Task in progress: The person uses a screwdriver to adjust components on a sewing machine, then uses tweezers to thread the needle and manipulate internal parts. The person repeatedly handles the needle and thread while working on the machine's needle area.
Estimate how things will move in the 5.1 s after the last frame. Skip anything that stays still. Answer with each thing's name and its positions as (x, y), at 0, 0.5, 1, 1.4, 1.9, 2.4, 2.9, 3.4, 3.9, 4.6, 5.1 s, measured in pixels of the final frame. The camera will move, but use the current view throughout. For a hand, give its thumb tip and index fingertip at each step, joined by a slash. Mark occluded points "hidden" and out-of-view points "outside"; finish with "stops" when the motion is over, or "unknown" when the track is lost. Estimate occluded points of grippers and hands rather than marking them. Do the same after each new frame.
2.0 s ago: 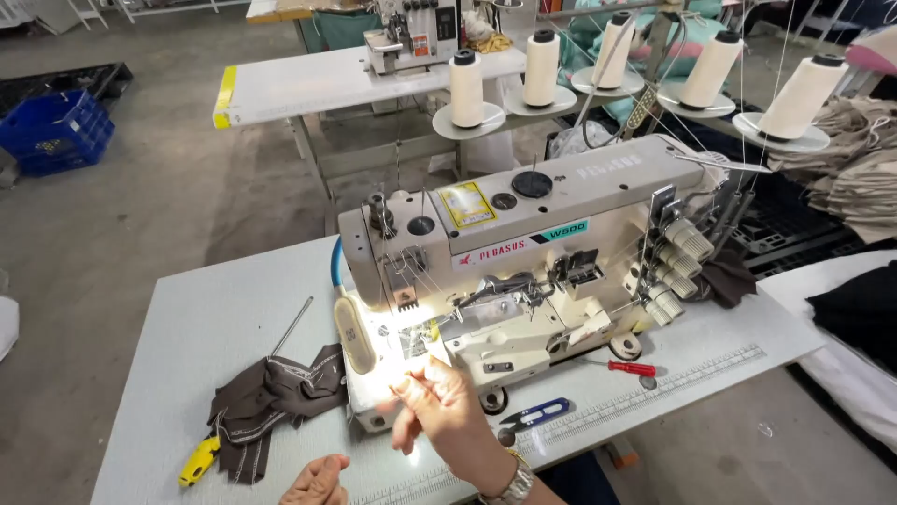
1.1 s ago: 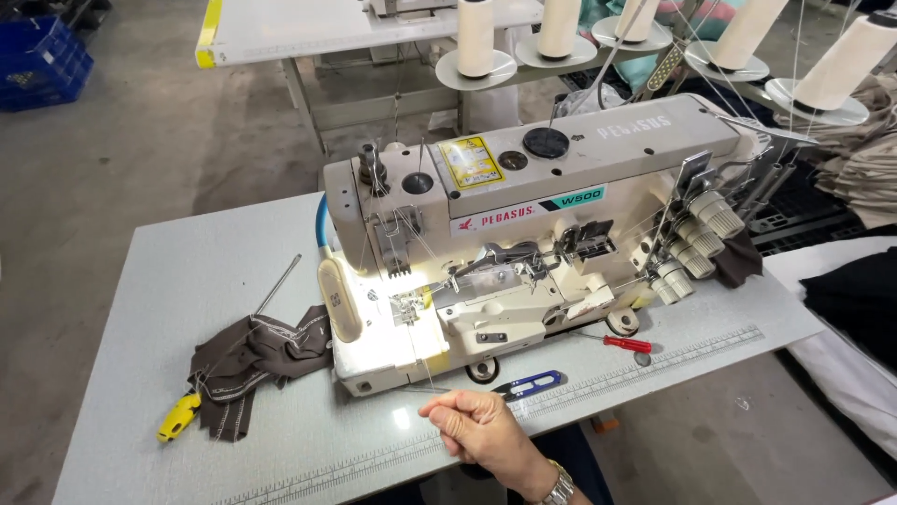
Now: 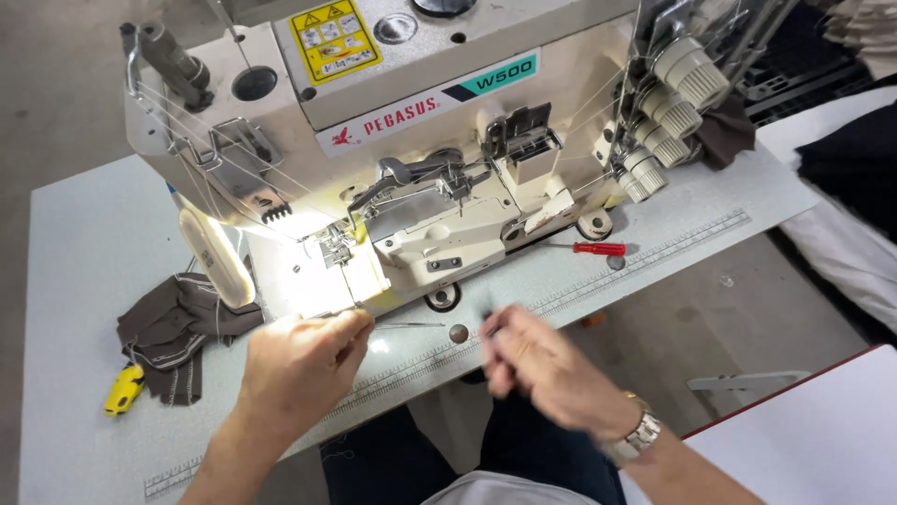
blue thread snips: (493, 334) (373, 355) (354, 351) (435, 318) (510, 288) stops
white sewing thread: (353, 303) (357, 298) (342, 310) (344, 313) (345, 322) (325, 302) (316, 276) (307, 269) (313, 255) (322, 253) (331, 248)
left hand: (363, 330)/(365, 334) (349, 317)/(347, 324) (326, 326)/(330, 325) (332, 332)/(332, 321) (344, 334)/(356, 330) (321, 300)/(334, 271) (287, 313)/(301, 299) (268, 297)/(268, 316) (315, 256)/(311, 249) (325, 260)/(308, 238) (323, 257)/(301, 236)
right hand: (500, 334)/(485, 346) (382, 340)/(373, 374) (360, 334)/(350, 372) (417, 314)/(414, 339) (442, 330)/(436, 301) (321, 325)/(329, 333) (325, 270)/(322, 273) (319, 267)/(314, 262) (312, 263)/(309, 256) (328, 265)/(326, 257) (333, 261)/(333, 257)

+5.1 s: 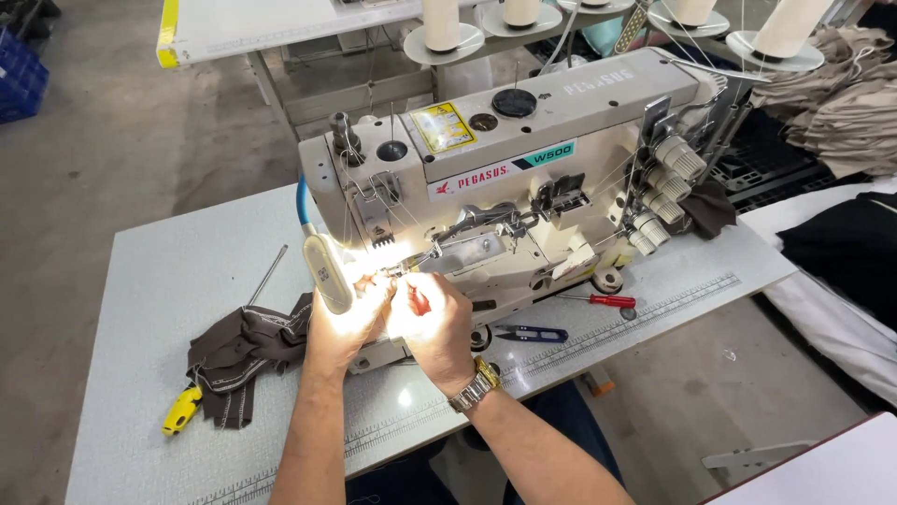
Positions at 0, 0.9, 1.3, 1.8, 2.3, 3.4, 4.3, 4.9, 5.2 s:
white sewing thread: (401, 279) (394, 278) (393, 277) (387, 280) (384, 278) (375, 280) (381, 283) (388, 287) (384, 279)
left hand: (391, 288)/(375, 270) (384, 291)/(378, 280) (385, 295)/(377, 280) (384, 293)/(377, 278) (381, 294)/(375, 282) (377, 290)/(361, 295) (369, 289)/(357, 296) (376, 295)/(366, 294) (385, 290)/(375, 284)
right hand: (404, 289)/(406, 285) (394, 286)/(394, 280) (396, 287)/(397, 283) (392, 290)/(389, 287) (391, 288)/(388, 285) (387, 287)/(379, 288) (383, 294)/(384, 283) (400, 292)/(390, 282) (383, 298)/(385, 279)

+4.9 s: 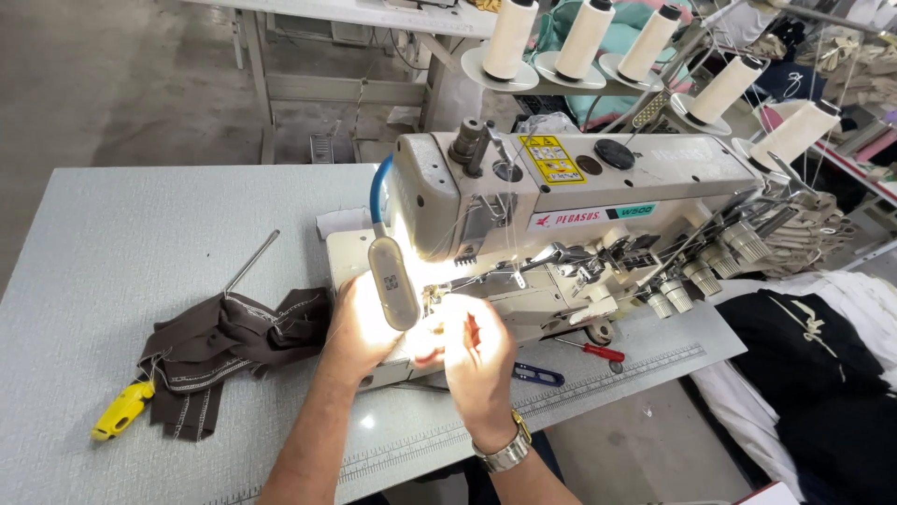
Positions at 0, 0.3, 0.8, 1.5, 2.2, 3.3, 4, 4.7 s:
white sewing thread: (435, 304) (433, 296) (441, 298) (441, 296) (448, 307) (495, 331) (465, 321) (472, 327)
left hand: (413, 309)/(403, 307) (427, 307)/(416, 298) (433, 307)/(416, 295) (421, 308)/(401, 282) (425, 316)/(420, 293) (482, 363)/(486, 358) (461, 310)/(464, 316) (467, 311)/(461, 301)
right hand: (454, 314)/(442, 301) (435, 317)/(440, 297) (445, 315)/(443, 305) (437, 308)/(446, 310) (447, 329)/(460, 325) (512, 344)/(514, 335) (475, 360)/(474, 362) (473, 372)/(465, 373)

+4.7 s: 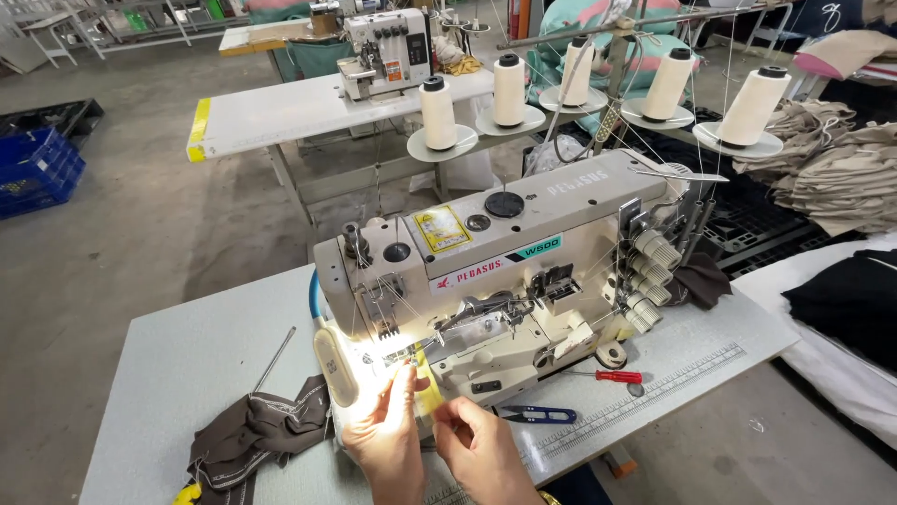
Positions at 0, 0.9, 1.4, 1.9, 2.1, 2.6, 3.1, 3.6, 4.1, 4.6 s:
blue thread snips: (540, 414) (540, 414) (540, 414) (540, 414) (540, 414) (540, 414) (540, 414) (537, 412) (514, 463) (422, 478)
white sewing thread: (425, 384) (436, 408) (378, 406) (415, 435) (416, 422) (484, 487) (408, 478) (409, 460) (414, 433) (417, 429)
left hand: (411, 371)/(406, 363) (408, 389)/(394, 388) (356, 424)/(371, 433) (423, 467)/(433, 474) outside (421, 481)/(437, 483) (389, 493)/(389, 502) (398, 486)/(395, 485) (397, 452)/(396, 456) (409, 438)/(401, 453)
right hand: (436, 426)/(432, 428) (464, 456)/(456, 459) (528, 417)/(526, 409) (456, 437)/(450, 402) (422, 454)/(407, 444) outside (468, 450)/(449, 452) (570, 419)/(549, 406) (523, 460)/(506, 466) (428, 456)/(423, 485)

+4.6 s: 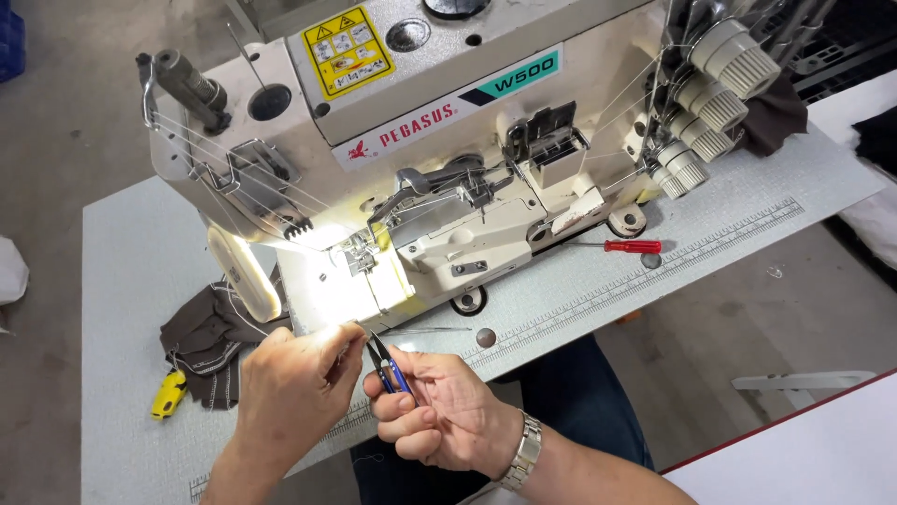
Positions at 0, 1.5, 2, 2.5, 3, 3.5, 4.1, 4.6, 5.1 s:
blue thread snips: (388, 368) (545, 291) stops
white sewing thread: (369, 327) (342, 274) (329, 262) (343, 255) (332, 257) (322, 261) (318, 259) (331, 256) (334, 281)
left hand: (358, 338)/(350, 354) (343, 304)/(336, 267) (250, 325)/(250, 316) (296, 276)/(308, 281) (308, 275)/(312, 279) (319, 271)/(309, 275) (313, 265)/(293, 284) (303, 271)/(281, 281) (264, 229)/(255, 256)
right hand: (388, 351)/(376, 387) (354, 284)/(349, 287) (341, 275)/(355, 300) (356, 261)/(353, 267) (340, 265)/(333, 268) (316, 272)/(324, 277) (315, 267)/(322, 283) (341, 272)/(339, 256) (341, 294)/(326, 284)

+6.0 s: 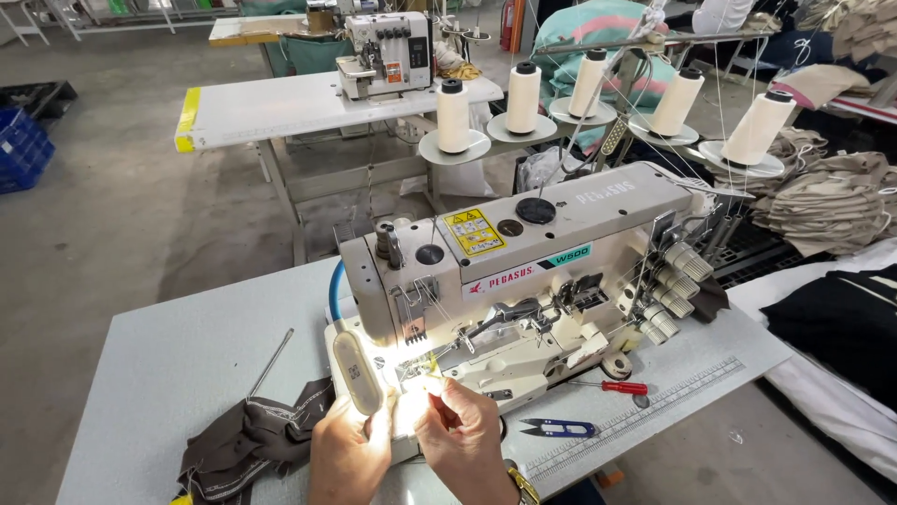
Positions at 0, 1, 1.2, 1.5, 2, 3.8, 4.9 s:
blue thread snips: (558, 428) (558, 428) (558, 428) (558, 428) (558, 428) (558, 428) (538, 421)
white sewing thread: (409, 386) (372, 421) (323, 428) (341, 429) (336, 439) (463, 427) (516, 438)
left hand: (391, 401)/(385, 406) (292, 475)/(302, 461) (243, 465)/(251, 459) (254, 476)/(261, 471) (256, 497)/(258, 495) (361, 498)/(389, 461) (532, 440)/(531, 439)
right hand: (425, 408)/(420, 411) (453, 395)/(454, 380) (441, 397)/(443, 373) (450, 394)/(441, 396) (405, 375)/(418, 387) (482, 447)/(472, 454) (562, 443)/(551, 438)

